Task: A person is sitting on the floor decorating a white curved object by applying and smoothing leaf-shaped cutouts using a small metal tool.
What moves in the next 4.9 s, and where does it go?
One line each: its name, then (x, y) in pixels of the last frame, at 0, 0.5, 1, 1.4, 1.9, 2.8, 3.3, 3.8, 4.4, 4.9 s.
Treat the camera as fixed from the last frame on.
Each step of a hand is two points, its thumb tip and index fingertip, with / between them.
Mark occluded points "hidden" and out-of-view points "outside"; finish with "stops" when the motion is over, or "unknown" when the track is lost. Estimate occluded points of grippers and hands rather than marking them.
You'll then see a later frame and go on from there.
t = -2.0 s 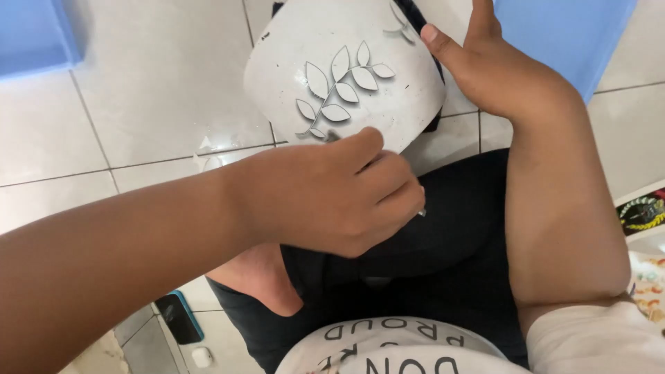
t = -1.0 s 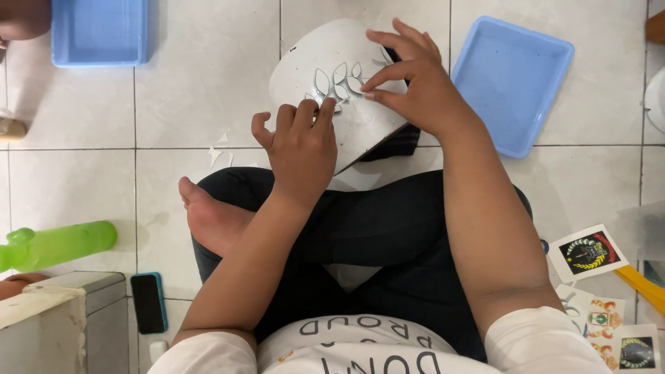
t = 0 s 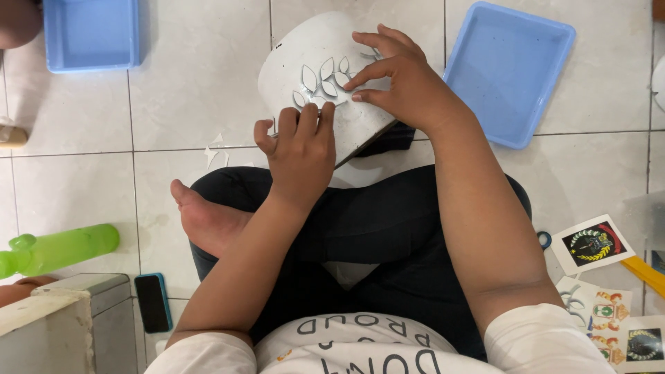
small metal craft knife: (303, 118) (290, 116) (297, 130) (339, 174) (297, 110) (305, 117) (305, 118) (305, 117) (302, 115) (297, 110)
left hand: (308, 115)/(324, 116) (298, 99)/(312, 104) (305, 119)/(307, 135) (344, 178)/(330, 184) (299, 115)/(303, 88) (311, 114)/(313, 98) (311, 114)/(313, 97) (310, 111)/(315, 98) (310, 108)/(313, 95) (297, 101)/(312, 92)
right hand: (353, 99)/(343, 92) (353, 100)/(341, 89) (366, 15)/(362, 1) (330, 54)/(326, 19) (343, 87)/(341, 4) (341, 91)/(345, 13) (345, 91)/(356, 20) (345, 91)/(358, 20) (346, 91)/(358, 15) (345, 94)/(361, 22)

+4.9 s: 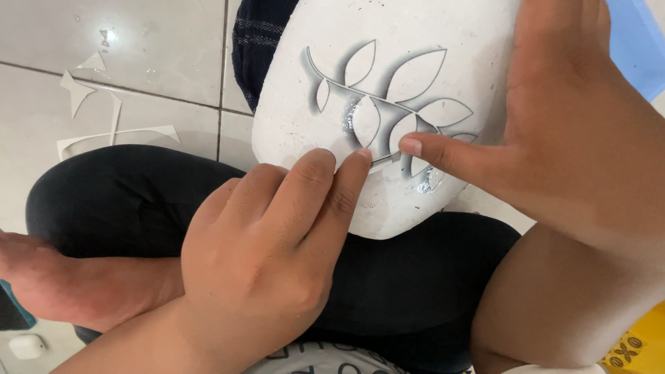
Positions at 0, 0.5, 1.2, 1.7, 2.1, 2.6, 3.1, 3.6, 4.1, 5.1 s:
small metal craft knife: (317, 187) (317, 188) (312, 188) (297, 196) (312, 201) (310, 182) (309, 166) (308, 163) (300, 176) (325, 209)
left hand: (322, 168)/(355, 150) (323, 174)/(354, 152) (340, 162)/(358, 155) (325, 181)/(353, 172) (315, 196)/(363, 174) (341, 172)/(362, 180) (347, 145)/(366, 176) (351, 142)/(368, 169) (339, 153)/(357, 179) (345, 194)/(373, 173)
right hand: (402, 137)/outside (403, 137)/outside (404, 133)/outside (405, 135)/outside (403, 147)/outside (423, 174)/(499, 8) (420, 174)/(495, 18) (420, 174)/(496, 13) (421, 171)/(493, 11) (417, 169)/outside

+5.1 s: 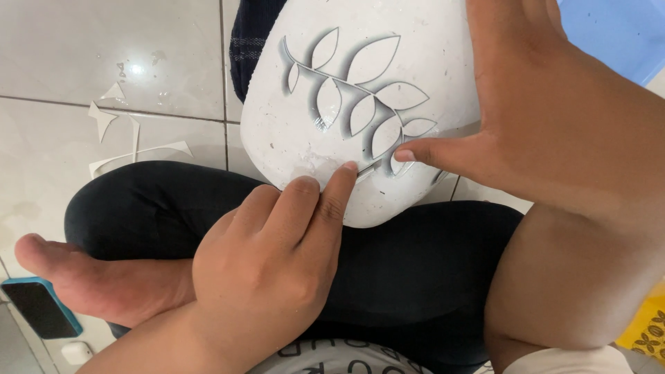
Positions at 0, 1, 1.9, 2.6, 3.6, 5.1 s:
white pot with leaf decals: (362, 97) (361, 96) (359, 94) (371, 108) (337, 103) (347, 91)
small metal craft knife: (306, 201) (305, 205) (301, 212) (248, 129) (328, 234) (315, 152)
left hand: (325, 186)/(348, 164) (311, 194)/(338, 168) (304, 200)/(336, 173) (252, 142)/(247, 158) (327, 239)/(311, 260) (292, 133)/(357, 138)
right hand: (397, 158)/outside (398, 154)/outside (389, 162)/outside (444, 72)/outside (518, 63)/outside (398, 143)/(493, 97)

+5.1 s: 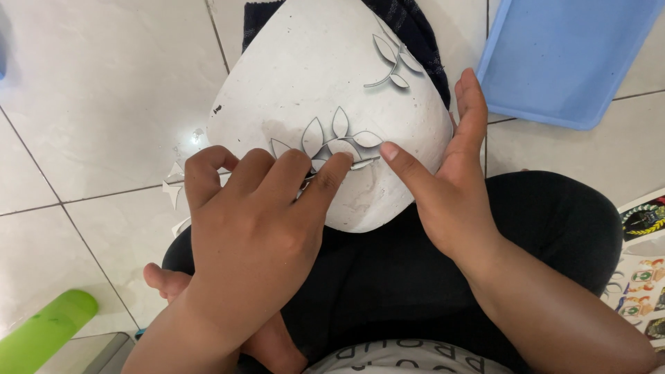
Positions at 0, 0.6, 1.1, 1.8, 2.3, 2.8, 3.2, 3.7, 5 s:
small metal craft knife: (306, 177) (305, 178) (284, 175) (273, 174) (303, 195) (301, 195) (309, 201) (304, 193) (305, 196)
left hand: (284, 168)/(338, 156) (278, 182)/(335, 155) (270, 179)/(325, 159) (260, 171)/(316, 158) (303, 188)/(332, 170) (305, 187)/(330, 172) (310, 192)/(336, 178) (310, 181)/(327, 171) (306, 192)/(332, 174)
right hand: (388, 146)/(468, 76) (389, 147)/(466, 75) (387, 147)/(466, 71) (389, 147)/(465, 72) (403, 147)/(464, 81) (396, 148)/(460, 82) (399, 148)/(456, 83) (388, 154)/(455, 83) (392, 153)/(458, 82)

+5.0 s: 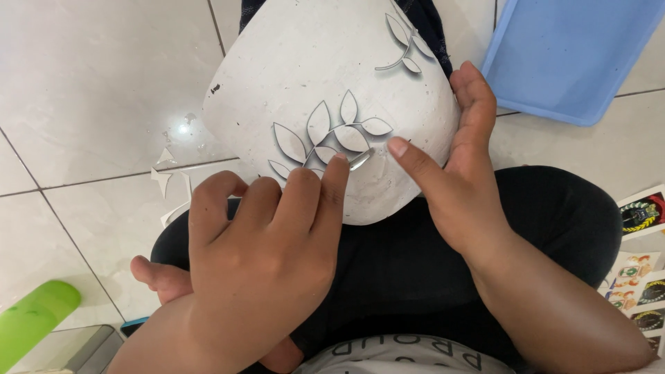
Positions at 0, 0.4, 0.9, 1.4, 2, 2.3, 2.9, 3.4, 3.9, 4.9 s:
white pot with leaf decals: (330, 106) (331, 107) (326, 104) (322, 105) (308, 115) stops
small metal craft knife: (306, 184) (294, 187) (270, 173) (233, 126) (291, 192) (283, 195) (286, 184) (290, 190) (292, 201) (305, 197)
left hand: (308, 180)/(336, 161) (291, 175)/(323, 165) (271, 153)/(298, 139) (240, 117)/(258, 88) (297, 194)/(324, 167) (271, 188)/(323, 168) (283, 175)/(325, 161) (270, 191)/(321, 164) (269, 200)/(320, 174) (303, 191)/(316, 171)
right hand: (396, 142)/(466, 70) (385, 151)/(468, 69) (388, 150)/(460, 71) (403, 125)/(445, 66) (376, 137)/(437, 66) (373, 129)/(431, 61) (369, 131)/(429, 63) (368, 131)/(429, 62) (370, 130)/(429, 62) (375, 138)/(432, 64)

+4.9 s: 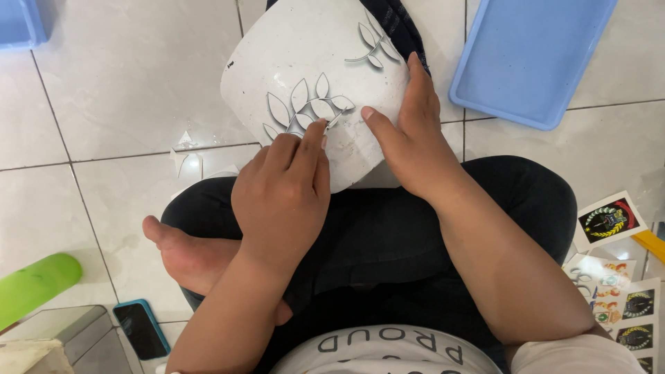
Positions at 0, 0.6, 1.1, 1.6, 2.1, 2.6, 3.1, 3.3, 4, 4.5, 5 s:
white pot with leaf decals: (315, 88) (315, 88) (318, 88) (316, 70) (337, 72) (336, 82) stops
small metal craft knife: (309, 145) (303, 141) (271, 119) (354, 173) (316, 152) (289, 177) (327, 172) (329, 171) (324, 185) (262, 168) (310, 204)
left hand: (307, 140)/(319, 123) (301, 141)/(313, 122) (269, 131)/(269, 126) (354, 175)/(356, 180) (306, 157)/(321, 164) (296, 184)/(270, 132) (328, 178)/(327, 129) (332, 173)/(335, 128) (343, 167)/(345, 161) (328, 166)/(322, 153) (341, 186)/(348, 180)
right hand: (368, 110)/(415, 59) (371, 101)/(417, 58) (388, 91)/(421, 56) (413, 70)/(435, 53) (401, 113)/(444, 86) (347, 176)/(370, 124) (342, 179)/(342, 130) (368, 169)/(373, 116) (419, 131)/(410, 119) (339, 180)/(331, 158) (350, 153)/(354, 142)

